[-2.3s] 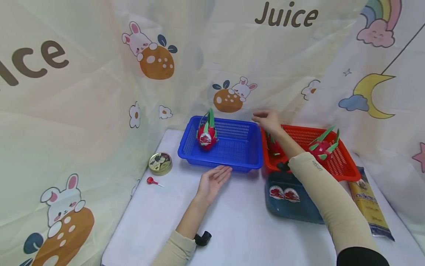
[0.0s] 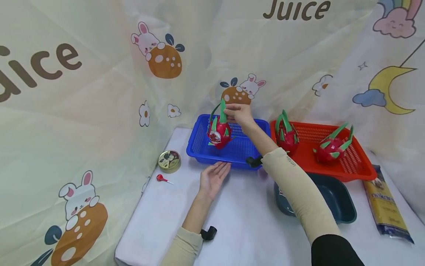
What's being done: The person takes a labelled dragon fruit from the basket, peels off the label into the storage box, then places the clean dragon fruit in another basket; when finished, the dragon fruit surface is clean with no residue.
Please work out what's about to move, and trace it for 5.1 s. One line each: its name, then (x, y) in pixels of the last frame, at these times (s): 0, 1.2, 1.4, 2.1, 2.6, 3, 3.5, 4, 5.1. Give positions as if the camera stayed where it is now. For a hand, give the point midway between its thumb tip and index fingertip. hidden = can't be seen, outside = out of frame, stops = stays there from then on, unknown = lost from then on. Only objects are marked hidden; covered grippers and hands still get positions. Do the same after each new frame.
red dragon fruit with green leaves: (220, 132) (248, 184) (250, 192) (255, 198) (255, 197) (255, 198) (255, 198) stops
round red and white label: (214, 137) (245, 190) (246, 200) (261, 203) (261, 203) (261, 203) (260, 204) (255, 204) (261, 197)
left hand: (221, 164) (225, 165) (228, 166) (234, 169) (241, 172) (248, 175) (249, 176) (251, 176) (248, 173)
right hand: (226, 108) (257, 153) (257, 162) (261, 170) (271, 180) (270, 190) (268, 196) (265, 198) (270, 190)

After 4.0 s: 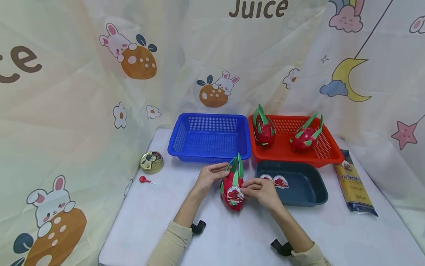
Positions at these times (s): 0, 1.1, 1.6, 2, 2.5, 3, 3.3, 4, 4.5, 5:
red dragon fruit with green leaves: (232, 190) (231, 190) (231, 189) (232, 190) (231, 189) (231, 189) (231, 189) (229, 190) (234, 188) (260, 167)
round red and white label: (234, 195) (239, 188) (256, 182) (274, 185) (275, 194) stops
left hand: (230, 169) (227, 167) (227, 167) (227, 168) (227, 167) (227, 167) (227, 167) (226, 167) (223, 161) (236, 161)
right hand: (244, 189) (247, 181) (265, 175) (280, 178) (284, 188) (282, 183) (263, 169) (240, 168) (244, 163) (274, 141)

